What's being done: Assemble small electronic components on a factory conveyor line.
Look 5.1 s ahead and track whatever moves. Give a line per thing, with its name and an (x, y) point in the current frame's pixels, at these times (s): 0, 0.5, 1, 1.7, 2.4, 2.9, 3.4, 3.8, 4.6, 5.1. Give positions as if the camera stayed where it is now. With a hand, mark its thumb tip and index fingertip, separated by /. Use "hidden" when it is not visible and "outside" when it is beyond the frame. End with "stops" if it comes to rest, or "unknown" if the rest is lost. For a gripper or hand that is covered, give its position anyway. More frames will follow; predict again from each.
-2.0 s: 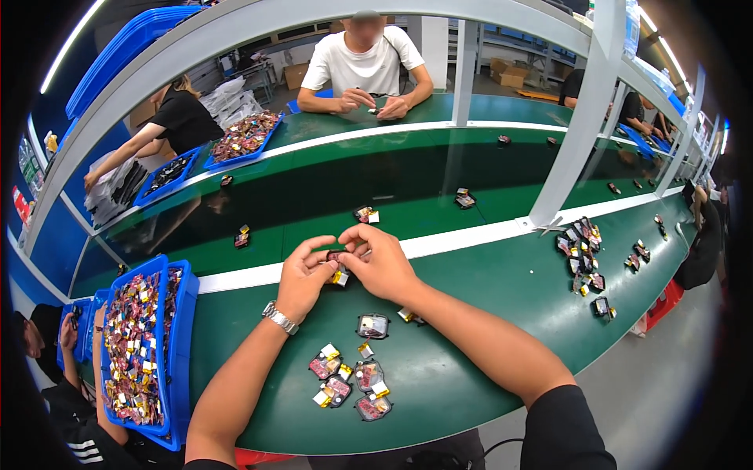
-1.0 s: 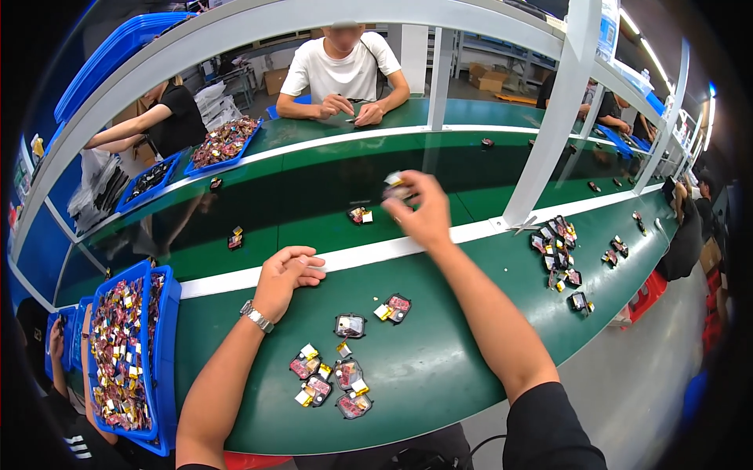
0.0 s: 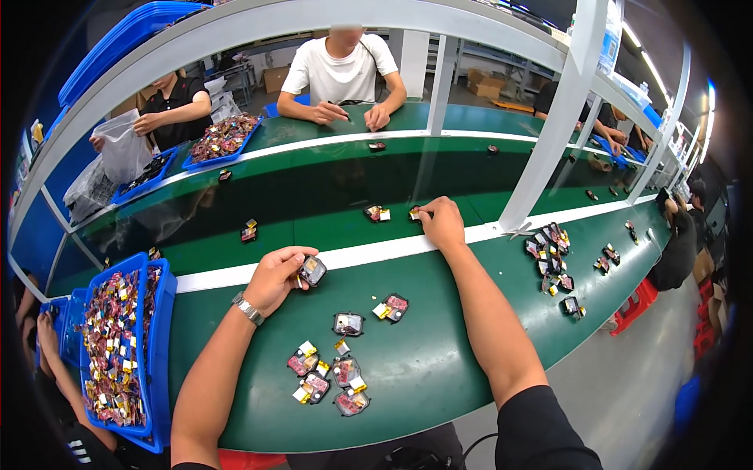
black housing with red circuit board and battery: (416, 214) (440, 210) stops
black housing with red circuit board and battery: (311, 271) (314, 259) (307, 251) (319, 269) (306, 270) (305, 288) (305, 284) (305, 282) stops
black housing with red circuit board and battery: (376, 214) (378, 211) (329, 305) stops
left hand: (302, 255)/(315, 254) (305, 257)/(313, 237) (301, 251)/(307, 237) (317, 276)/(325, 256) (309, 282)/(314, 253) (302, 297)/(307, 278) (296, 286)/(305, 272) (299, 285)/(304, 273) stops
right hand: (424, 212)/(423, 214) (381, 216)/(386, 197) (329, 278)/(324, 254) (328, 274)/(326, 269) (309, 279)/(312, 274) (316, 299)/(313, 295) (311, 294)/(309, 290) (310, 293)/(304, 285) (311, 290)/(302, 279) (313, 286)/(307, 279)

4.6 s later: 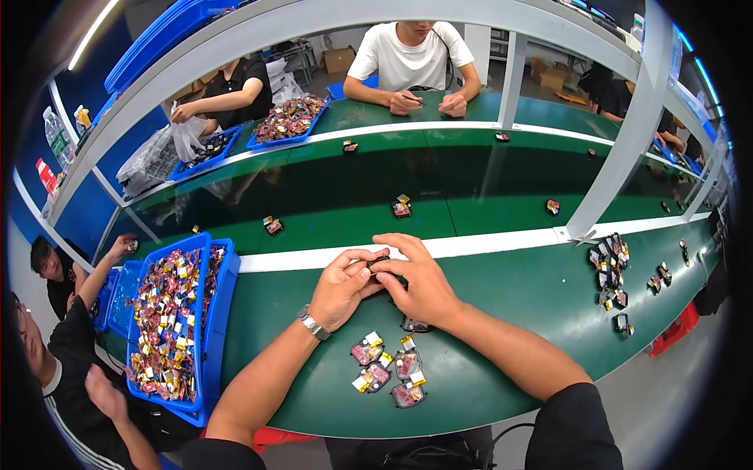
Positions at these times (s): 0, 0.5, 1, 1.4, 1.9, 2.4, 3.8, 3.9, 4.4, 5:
right hand: (382, 280)/(374, 268) (384, 276)/(380, 269) (385, 276)/(380, 266) (386, 275)/(382, 270) (385, 268)/(385, 256) (382, 270)/(384, 262) (383, 277)/(378, 268) (382, 279)/(378, 269) (387, 271)/(386, 264) (390, 275)/(388, 269)

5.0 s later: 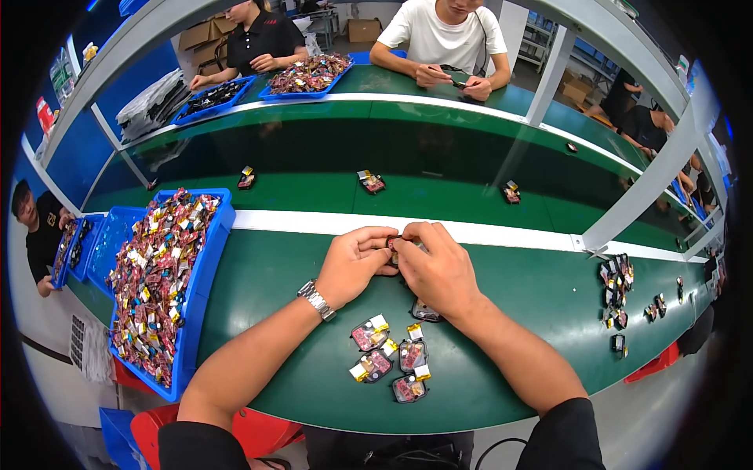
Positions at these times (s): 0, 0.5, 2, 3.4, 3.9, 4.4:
black housing with red circuit board and battery: (394, 247) (395, 246) (531, 204) stops
black housing with red circuit board and battery: (511, 192) (511, 192) (519, 186) (402, 254) (403, 254) (411, 252)
left hand: (388, 249)/(396, 234) (390, 248)/(394, 236) (387, 239)/(395, 234) (387, 262)/(398, 241) (392, 267)/(402, 237) (389, 259)/(396, 238)
right hand: (405, 254)/(405, 247) (402, 253)/(400, 245) (519, 203)/(530, 182) (406, 269)/(409, 258) (406, 263)/(407, 260) (404, 267)/(405, 262)

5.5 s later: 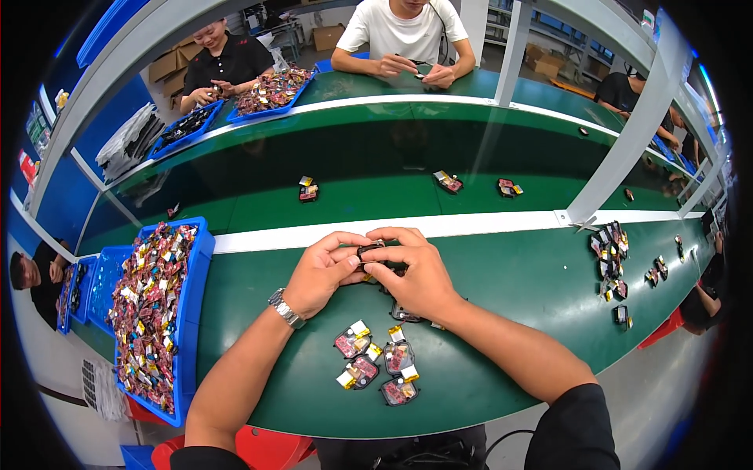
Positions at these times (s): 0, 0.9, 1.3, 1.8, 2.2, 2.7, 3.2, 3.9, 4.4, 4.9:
black housing with red circuit board and battery: (371, 255) (352, 247) (345, 246) (338, 252) (339, 252) (341, 246) (361, 245) (373, 256) (368, 258) (341, 249)
black housing with red circuit board and battery: (448, 182) (448, 182) (448, 182) (448, 182) (448, 182) (448, 182) (448, 182) (448, 182) (448, 182) (518, 178)
left hand: (357, 257)/(366, 242) (338, 256)/(344, 246) (339, 247)/(340, 237) (338, 241)/(340, 230) (338, 241)/(340, 230) (339, 242)/(341, 230) (361, 251)/(361, 240) (368, 260)/(372, 242) (366, 262)/(368, 244) (340, 246)/(342, 232)
right hand: (372, 266)/(367, 257) (358, 271)/(353, 262) (358, 268)/(354, 264) (360, 259)/(359, 249) (359, 260)/(361, 249) (357, 265)/(359, 252) (371, 269)/(375, 255) (383, 256)/(383, 243) (380, 257)/(381, 251) (512, 184)/(525, 165)

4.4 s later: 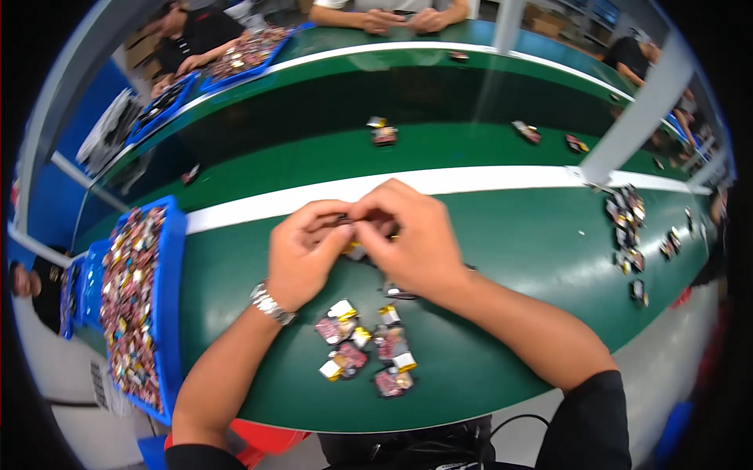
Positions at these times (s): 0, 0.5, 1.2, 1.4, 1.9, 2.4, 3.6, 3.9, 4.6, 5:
black housing with red circuit board and battery: (576, 143) (576, 143) (576, 143) (576, 143) (576, 143) hidden (622, 210) (599, 194) (450, 207) (441, 216)
black housing with red circuit board and battery: (348, 226) (327, 217) (301, 165) (312, 163) (349, 158) (403, 152) stops
black housing with red circuit board and battery: (527, 133) (527, 130) (481, 171) (454, 195) (458, 219) (301, 239) (282, 248) (276, 251) (307, 243) (301, 247)
left hand: (344, 231)/(345, 210) (313, 215)/(315, 198) (293, 149)/(297, 141) (386, 158)/(391, 165) (389, 185)/(390, 177) (277, 234)/(281, 218) (258, 239)/(261, 225) (248, 241)/(252, 224) (294, 241)/(299, 225) (289, 245)/(294, 226)
right hand: (358, 226)/(359, 219) (513, 136)/(527, 116) (440, 189)/(446, 145) (425, 201)/(434, 166) (431, 215)/(436, 195) (597, 163)/(598, 140) (624, 229)/(642, 197) (602, 212)/(616, 184) (462, 225)/(469, 187) (456, 237)/(464, 200)

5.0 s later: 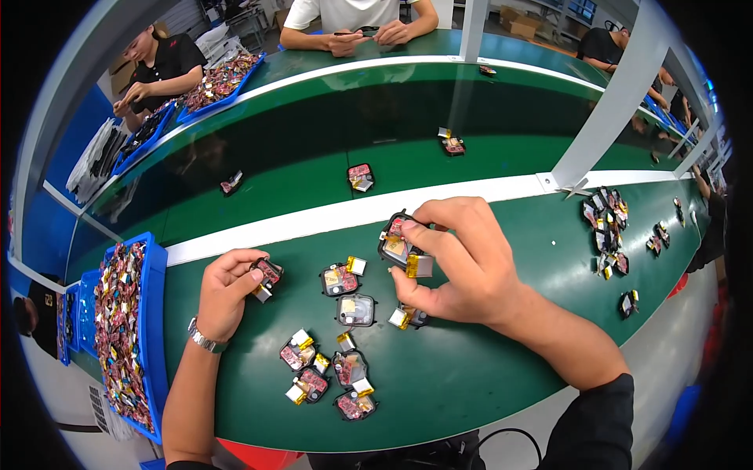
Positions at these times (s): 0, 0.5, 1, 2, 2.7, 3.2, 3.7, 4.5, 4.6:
black housing with red circuit board and battery: (401, 241) (317, 244) (301, 250) (307, 263) (311, 269) (322, 262) (316, 265) (345, 272) (344, 273)
black housing with red circuit board and battery: (266, 276) (248, 270) hidden hidden hidden hidden hidden (254, 275) (254, 275)
left hand: (261, 272)/(265, 254) (242, 264)/(250, 252) (290, 246)/(307, 226) (299, 258)/(300, 254) (308, 253)/(307, 251) (311, 258)/(307, 256) (308, 256)/(305, 253) (329, 275)/(333, 264) (329, 276)/(333, 265)
right hand: (415, 262)/(414, 228) (344, 276)/(342, 242) (330, 285)/(326, 261) (332, 275)/(335, 263) (333, 269)/(338, 259) (339, 279)/(342, 272) (334, 278)/(338, 274) (354, 278)/(349, 266) (353, 279)/(349, 267)

